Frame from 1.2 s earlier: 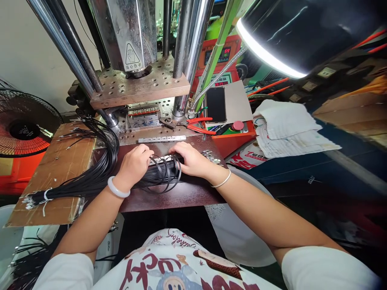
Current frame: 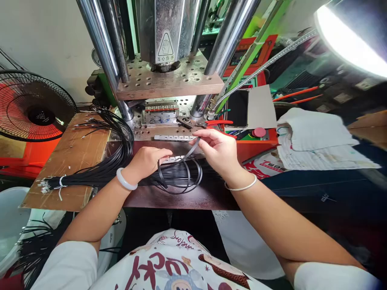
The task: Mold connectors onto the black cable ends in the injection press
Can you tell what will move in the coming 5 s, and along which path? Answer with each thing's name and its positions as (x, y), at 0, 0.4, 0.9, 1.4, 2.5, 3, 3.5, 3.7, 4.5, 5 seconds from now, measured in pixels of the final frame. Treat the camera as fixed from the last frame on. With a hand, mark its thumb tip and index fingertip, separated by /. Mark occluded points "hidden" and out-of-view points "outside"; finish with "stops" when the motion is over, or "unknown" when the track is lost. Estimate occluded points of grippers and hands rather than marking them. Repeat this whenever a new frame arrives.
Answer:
slotted metal connector holder bar: (172, 160) (184, 155) (215, 153) (214, 153) (177, 160) (186, 162) (195, 165) (180, 156) (176, 151) (165, 102)
bunch of looped black cables: (179, 174) (184, 172) (193, 174) (192, 168) (174, 179) (176, 178) (179, 176) (179, 176) (183, 166) (160, 130)
left hand: (168, 157)/(172, 155) (167, 155)/(169, 159) (171, 160)/(172, 162) (167, 155)/(169, 159) (131, 137)/(128, 129) unknown
right hand: (195, 139)/(192, 136) (206, 136)/(201, 135) (211, 133)/(203, 132) (214, 133)/(206, 132) (178, 155)/(174, 157) unknown

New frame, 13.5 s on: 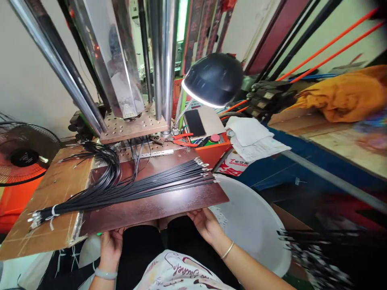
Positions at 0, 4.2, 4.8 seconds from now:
left hand: (107, 216)/(110, 214) (123, 245)/(129, 241) (99, 183)/(103, 175)

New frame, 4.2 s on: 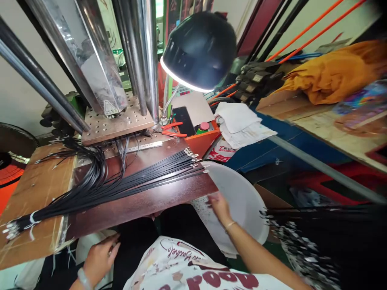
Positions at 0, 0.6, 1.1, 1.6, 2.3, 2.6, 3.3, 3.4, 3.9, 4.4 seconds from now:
slotted metal connector holder bar: (143, 147) (143, 147) (143, 147) (143, 147) (143, 147) (143, 147) (143, 147) (143, 147) (142, 174) (140, 174)
bunch of looped black cables: hidden hidden (168, 168) (168, 161) (145, 166) (139, 165) (125, 163) (130, 165) (145, 192) (145, 193)
left hand: (114, 246)/(120, 241) (77, 190)/(80, 181) (144, 177)/(138, 174) (152, 170)/(141, 173) (141, 154)/(145, 149) (143, 156)/(149, 155) (140, 150)/(142, 149) (140, 154)/(144, 153) (134, 168)/(143, 169) (141, 169)/(147, 172)

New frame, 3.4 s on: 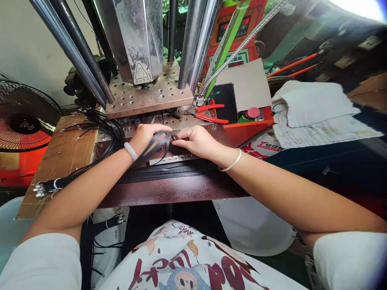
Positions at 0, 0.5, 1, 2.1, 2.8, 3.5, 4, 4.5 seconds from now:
bunch of looped black cables: (154, 147) (168, 178) (169, 180) (166, 179) (171, 178) (171, 178) (167, 176) (167, 176)
left hand: (167, 135)/(172, 134) (158, 151)/(168, 153) (167, 153)/(174, 157) (159, 147)/(165, 148) (167, 153)/(169, 154) (162, 154)/(168, 158) (133, 143)/(134, 128) (95, 126)/(92, 124)
right hand: (172, 144)/(174, 148) (179, 156)/(173, 160) (186, 154)/(177, 155) (187, 157)/(182, 160) (197, 151)/(189, 156) (194, 155)/(191, 151) (215, 148)/(211, 147) (225, 154)/(221, 155)

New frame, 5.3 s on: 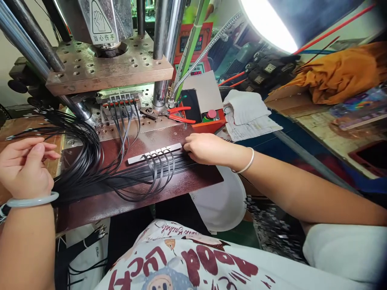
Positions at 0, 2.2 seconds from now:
bunch of looped black cables: (125, 132) (102, 149)
right hand: (192, 152)/(192, 154) (315, 107)/(251, 135)

